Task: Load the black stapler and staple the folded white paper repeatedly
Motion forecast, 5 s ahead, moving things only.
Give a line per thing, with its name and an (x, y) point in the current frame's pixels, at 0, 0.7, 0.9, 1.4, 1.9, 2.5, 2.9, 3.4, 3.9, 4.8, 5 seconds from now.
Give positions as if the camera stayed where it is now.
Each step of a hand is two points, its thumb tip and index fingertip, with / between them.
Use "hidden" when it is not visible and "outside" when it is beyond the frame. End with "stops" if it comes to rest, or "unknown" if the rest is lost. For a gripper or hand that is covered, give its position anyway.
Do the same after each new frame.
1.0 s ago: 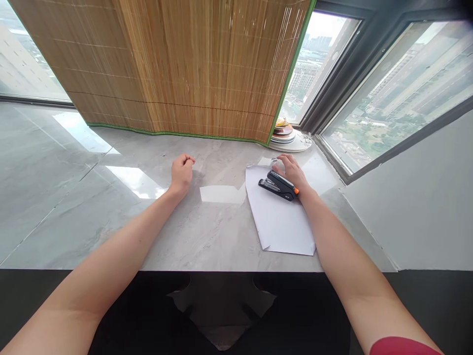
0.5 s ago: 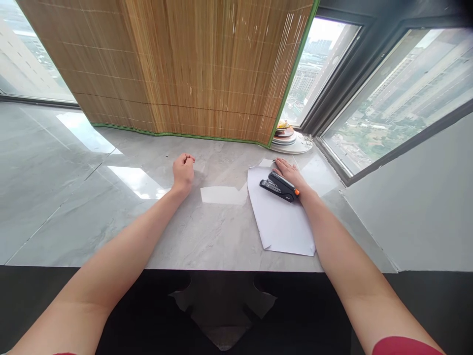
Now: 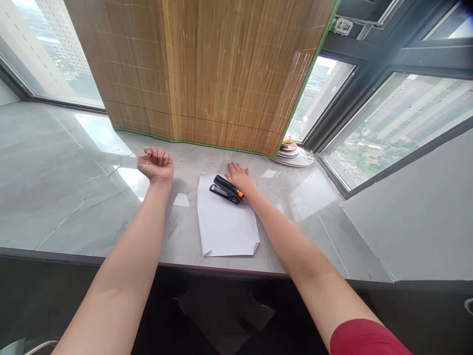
black stapler with orange button: (228, 189) (209, 186) (209, 186) (209, 186) (207, 185) (259, 188) (257, 188) (256, 194) stops
white paper with folded corners: (227, 216) (207, 212) (207, 212) (207, 212) (204, 213) (254, 215) (256, 215) (258, 214) stops
left hand: (151, 147)/(150, 156) (162, 148)/(159, 158) (163, 148)/(159, 157) (164, 148)/(161, 157) (168, 148)/(164, 157) (176, 150)/(170, 156) (194, 157)/(188, 160) (235, 202)/(237, 185) (235, 200)/(237, 190) stops
right hand: (227, 173)/(228, 165) (267, 174)/(268, 178) (275, 176)/(274, 180) (269, 179)/(269, 183) (209, 197)/(212, 187) (259, 198)/(263, 193) (260, 198)/(260, 190) (259, 198)/(257, 192) (278, 187)/(277, 194) (274, 193)/(283, 200) (273, 188)/(273, 195)

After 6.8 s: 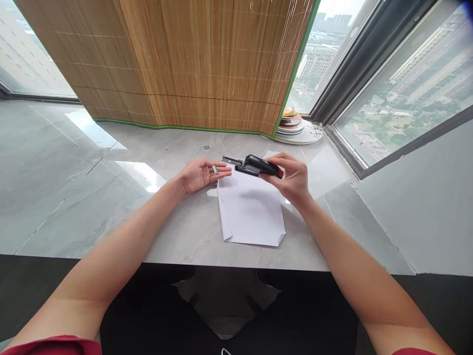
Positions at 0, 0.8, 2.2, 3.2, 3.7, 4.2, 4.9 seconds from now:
black stapler with orange button: (259, 167) (247, 192) (248, 192) (248, 192) (248, 192) (248, 192) (257, 178)
small strip of staples: (207, 148) (207, 148) (207, 148) (206, 148) (204, 157) (219, 159) (233, 171)
small strip of staples: (215, 170) (229, 170) hidden hidden hidden (285, 156) (285, 156)
left hand: (215, 165)/(225, 167) (229, 170)/(236, 173) (201, 158)/(202, 150) (204, 162)/(210, 153) (204, 160)/(208, 156) (222, 160)/(219, 160) (237, 176)/(237, 172)
right hand: (259, 174)/(259, 165) (251, 187)/(241, 175) (281, 164)/(280, 156) (278, 166)/(276, 160) (279, 164)/(277, 158) (246, 195)/(242, 186) (255, 182)/(253, 174)

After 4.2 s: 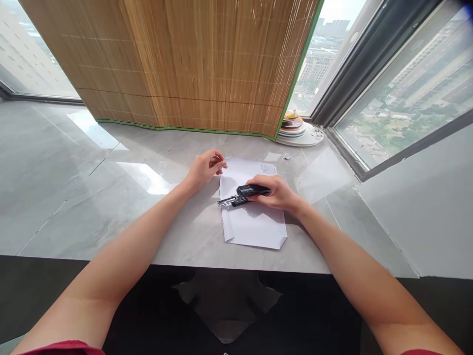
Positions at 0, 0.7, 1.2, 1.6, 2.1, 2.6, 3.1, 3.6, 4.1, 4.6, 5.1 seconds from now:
black stapler with orange button: (251, 194) (259, 180) (257, 182) (256, 181) (260, 180) (263, 178) (255, 193) (293, 163) (279, 175) (272, 176) (266, 176)
white paper with folded corners: (252, 204) (252, 204) (252, 204) (252, 204) (252, 204) (252, 204) (252, 204) (249, 203) (243, 219) (249, 228) (244, 226)
small strip of staples: (223, 161) (237, 173) (239, 180) (238, 179) (239, 179) hidden hidden hidden hidden hidden hidden
left hand: (225, 162)/(222, 162) (240, 178)/(240, 173) (240, 184)/(242, 178) (242, 182)/(241, 179) (242, 181)/(240, 179) (240, 181)/(238, 178) (245, 200)/(248, 185) (236, 190)/(238, 181) (238, 192)/(245, 181) (245, 201)/(259, 192) (244, 201)/(259, 193)
right hand: (249, 197)/(245, 188) (258, 184)/(256, 176) (256, 184)/(253, 180) (257, 183)/(253, 179) (260, 182)/(257, 177) (262, 181)/(260, 175) (255, 194)/(251, 188) (285, 166)/(289, 159) (275, 179)/(273, 170) (265, 177)/(255, 169) (261, 178)/(249, 171)

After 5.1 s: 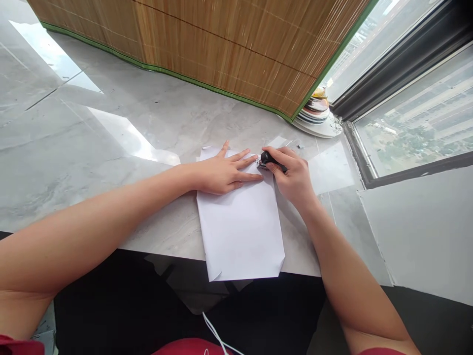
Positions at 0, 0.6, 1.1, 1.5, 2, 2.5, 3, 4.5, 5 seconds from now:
black stapler with orange button: (272, 162) (270, 162) (266, 160) (290, 157) (269, 158) (245, 176) stops
left hand: (244, 186)/(262, 180) (244, 186)/(262, 180) (242, 184)/(261, 179) (242, 185)/(259, 168) (241, 143)/(247, 133) (216, 108)/(214, 119) (207, 100)/(205, 113) (209, 102)/(204, 112) (205, 101)/(199, 111)
right hand: (270, 163)/(258, 151) (268, 164)/(256, 153) (268, 163)/(257, 156) (291, 158)/(290, 142) (270, 166)/(274, 159) unknown

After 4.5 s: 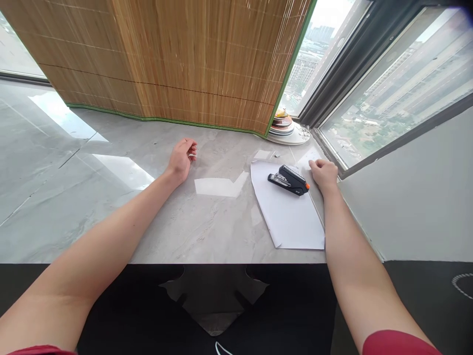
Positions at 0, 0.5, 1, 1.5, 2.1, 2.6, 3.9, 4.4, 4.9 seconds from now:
black stapler with orange button: (289, 180) (289, 180) (269, 180) (192, 178) (188, 179) (188, 179) (188, 179) (192, 178) (237, 182)
white paper with folded corners: (288, 207) (288, 207) (269, 206) (188, 210) (187, 209) (187, 209) (182, 208) (186, 204) (232, 206)
left hand: (196, 138)/(193, 146) (192, 138)/(189, 146) (160, 128)/(158, 141) (146, 128)/(143, 140) (136, 129)/(135, 139) (140, 133)/(138, 141) (163, 181)/(174, 172) (173, 179)/(181, 173) (212, 184)/(215, 172)
right hand: (309, 159)/(316, 168) (305, 161)/(305, 167) (259, 163)/(261, 152) (191, 163)/(188, 151) (278, 167)/(275, 176) (277, 167)/(274, 175) (276, 167)/(272, 173) (273, 176)/(272, 176) (276, 178)/(274, 182)

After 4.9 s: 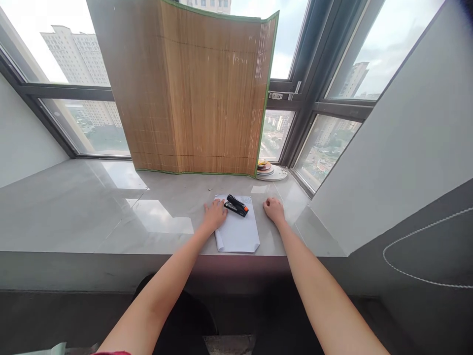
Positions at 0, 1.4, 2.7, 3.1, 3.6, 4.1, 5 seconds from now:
black stapler with orange button: (236, 205) (238, 211) (237, 212) (237, 212) (224, 215) (238, 209) (235, 211)
left hand: (222, 210)/(224, 202) (214, 217)/(214, 209) (216, 218)/(215, 210) (216, 217)/(214, 210) (202, 204)/(213, 203) (204, 211)/(202, 221) (193, 209)/(200, 209)
right hand: (266, 204)/(265, 207) (244, 217)/(244, 208) (244, 212)/(246, 209) (239, 215)/(239, 209) (236, 220)/(224, 218) (239, 212)/(240, 208) (198, 217)/(197, 222)

